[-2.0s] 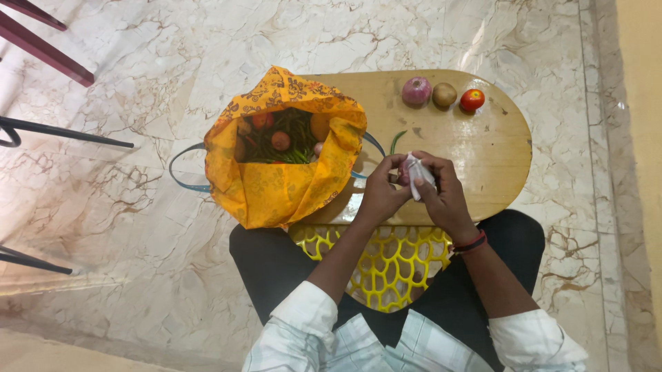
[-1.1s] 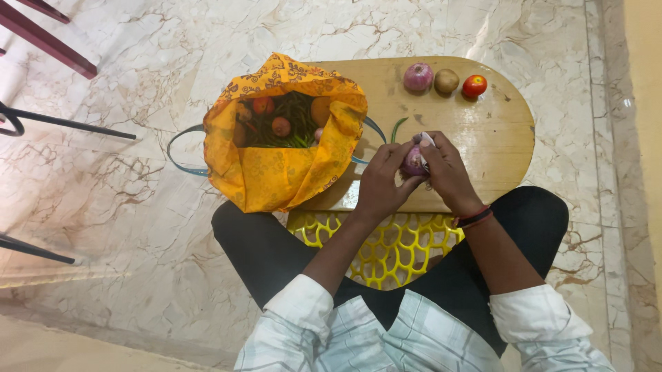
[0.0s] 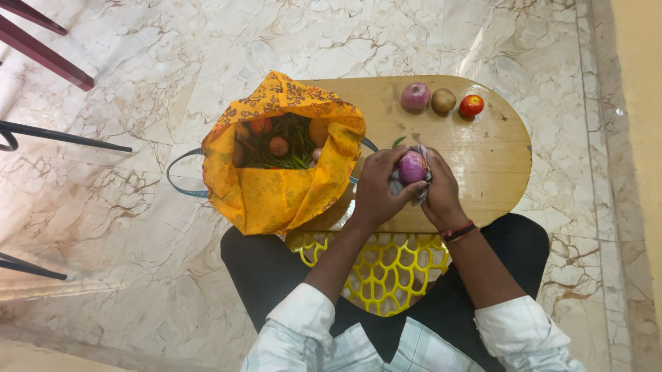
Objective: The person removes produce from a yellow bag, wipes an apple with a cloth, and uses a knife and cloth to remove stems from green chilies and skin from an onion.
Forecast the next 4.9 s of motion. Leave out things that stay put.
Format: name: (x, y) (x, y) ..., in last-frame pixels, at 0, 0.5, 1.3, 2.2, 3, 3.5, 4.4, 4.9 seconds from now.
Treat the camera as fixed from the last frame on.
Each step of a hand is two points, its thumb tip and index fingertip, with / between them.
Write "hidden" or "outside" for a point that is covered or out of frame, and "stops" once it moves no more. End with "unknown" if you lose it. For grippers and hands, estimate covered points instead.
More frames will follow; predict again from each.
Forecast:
small white cloth: (417, 174) (405, 159) (421, 169) (411, 162) (431, 156) (427, 162) (416, 160) (427, 161)
left hand: (423, 188)/(405, 149) (413, 173)/(400, 144) (414, 184)/(407, 149) (422, 180)/(416, 151) (425, 181)/(409, 151) (425, 190)/(411, 148) (416, 184)/(409, 148) (415, 181)/(404, 141)
right hand: (432, 153)/(414, 150) (414, 170)/(407, 154) (426, 147)/(409, 147) (410, 169)/(409, 157) (429, 153)/(430, 140) (430, 149)/(414, 151) (411, 164)/(412, 148) (423, 160)/(421, 152)

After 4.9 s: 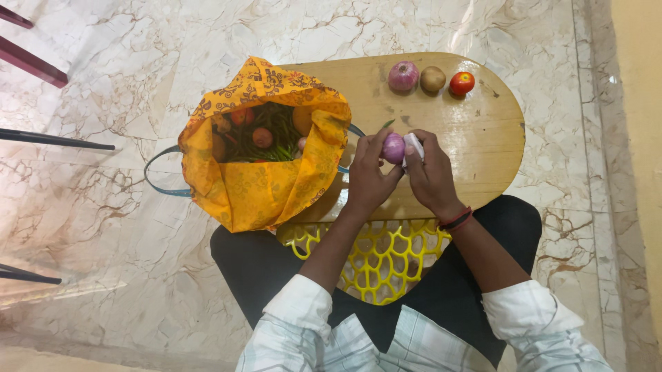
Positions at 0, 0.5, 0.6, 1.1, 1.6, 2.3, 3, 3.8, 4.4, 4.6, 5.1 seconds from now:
small purple onion: (393, 148) (398, 152) (396, 150) (388, 148) (395, 157) (392, 147) (395, 149) (401, 158) (397, 157) (389, 154) (384, 153)
small white cloth: (414, 147) (418, 145) (418, 148) (412, 159) (411, 144) (418, 165) (416, 170) (416, 144) (414, 146) (405, 148) (413, 156)
left hand: (403, 168)/(390, 126) (407, 169)/(398, 131) (407, 168)/(395, 130) (402, 164)/(387, 128) (404, 174)/(397, 139) (402, 163)/(390, 128) (395, 165)/(397, 130) (407, 175)/(397, 140) (411, 173)/(394, 139) (402, 168)/(388, 136) (394, 167)/(379, 139)
right hand: (409, 146)/(408, 137) (413, 137)/(411, 140) (412, 142)/(410, 145) (406, 155)/(407, 156) (406, 139)/(407, 140) (408, 153)/(410, 160) (411, 156)/(411, 166) (411, 144)/(409, 135) stops

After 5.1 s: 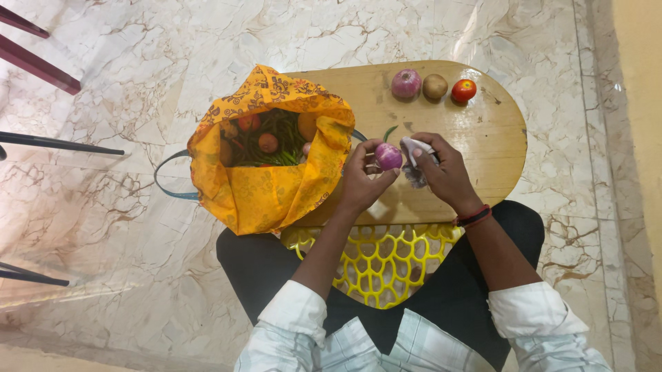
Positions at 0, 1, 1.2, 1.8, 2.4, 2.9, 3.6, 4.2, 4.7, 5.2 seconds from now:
small white cloth: (416, 160) (400, 155) (397, 157) (418, 166) (419, 162) (407, 177) (420, 187) (409, 178) (398, 157) (395, 158)
left hand: (397, 170)/(383, 143) (395, 177)/(388, 143) (397, 180)/(389, 146) (403, 179)/(390, 146) (404, 172)/(387, 139) (395, 174)/(379, 142) (389, 171)/(374, 144) (397, 170)/(385, 145) (403, 175)/(392, 147) (405, 181)/(397, 153)
right hand: (414, 151)/(409, 142) (399, 164)/(393, 150) (401, 162)/(397, 155) (419, 152)/(409, 151) (432, 147)/(422, 138) (409, 179)/(400, 155) (429, 174)/(413, 174) (410, 172)/(401, 159) (402, 167)/(396, 152) (396, 174)/(386, 150)

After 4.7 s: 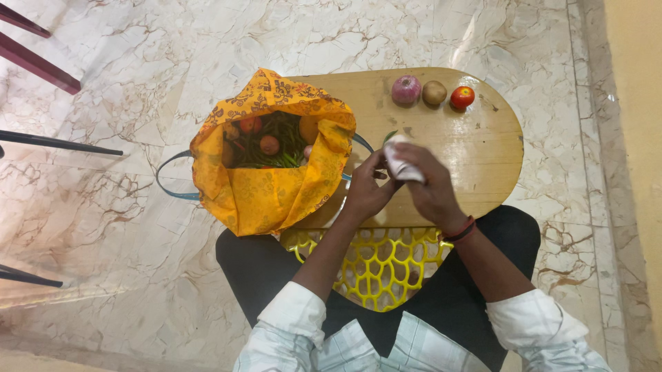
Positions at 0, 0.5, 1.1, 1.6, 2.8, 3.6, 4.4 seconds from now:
small purple onion: (391, 165) (394, 165) (397, 165) (396, 158) (392, 164) (404, 172) (400, 173)
small white cloth: (402, 161) (399, 162) (410, 164) (408, 154) (409, 168) (412, 181) (408, 193)
right hand: (406, 171)/(400, 156) (400, 178)/(391, 154) (419, 155)/(399, 153) (411, 155)/(395, 148) (414, 152)/(420, 141) (418, 159)/(398, 159) (415, 165)/(401, 178)

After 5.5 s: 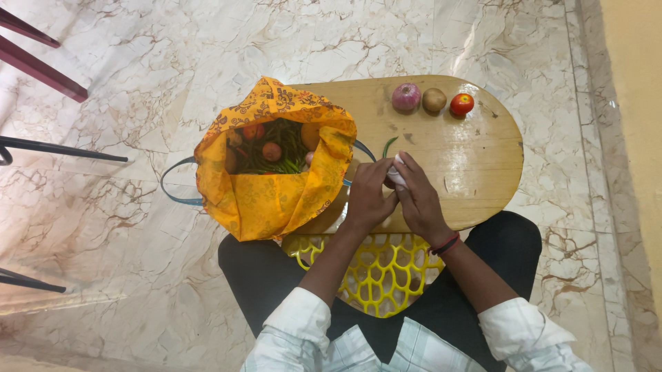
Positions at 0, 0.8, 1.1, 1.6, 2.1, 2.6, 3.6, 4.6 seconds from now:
small purple onion: (394, 177) (400, 178) (395, 174) (395, 176) (398, 171) (385, 167) (405, 191) (403, 186)
small white cloth: (397, 174) (415, 181) (413, 180) (400, 172) (407, 188) (395, 187) (416, 178) (423, 209)
left hand: (398, 191)/(393, 159) (409, 195)/(398, 159) (404, 189)/(390, 159) (404, 189)/(394, 157) (409, 190)/(394, 155) (389, 184)/(380, 155) (414, 211)/(405, 175) (416, 206)/(399, 172)
right hand: (399, 186)/(395, 163) (419, 162)/(401, 158) (415, 169)/(401, 162) (405, 177)/(401, 156) (411, 173)/(393, 172) (399, 185)/(398, 170) (406, 170)/(393, 172) (405, 193)/(394, 193)

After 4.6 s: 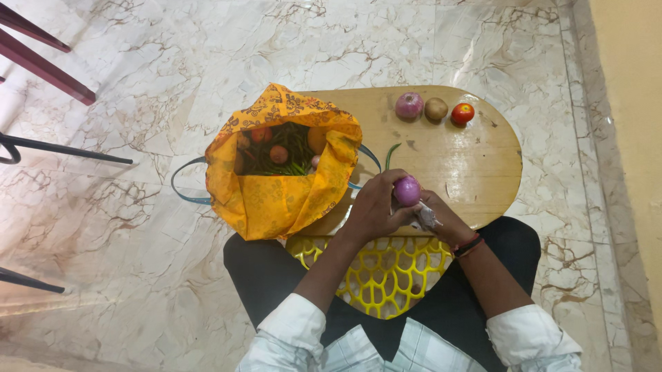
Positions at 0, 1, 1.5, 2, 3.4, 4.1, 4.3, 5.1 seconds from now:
small purple onion: (407, 190) (400, 185) (396, 182) (407, 187) stops
small white cloth: (425, 214) (409, 170) (401, 175) (411, 166) (418, 187) (415, 169) (417, 182) (408, 166)
left hand: (420, 210)/(403, 176) (411, 200)/(398, 167) (408, 196)/(397, 165) (413, 202)/(403, 171) stops
right hand: (407, 198)/(397, 198) (412, 182)/(403, 162) (408, 189)/(404, 163) (419, 173)/(402, 166) (423, 178)/(405, 170) (419, 170)/(404, 162) (422, 173)/(406, 167) (414, 171)/(400, 160)

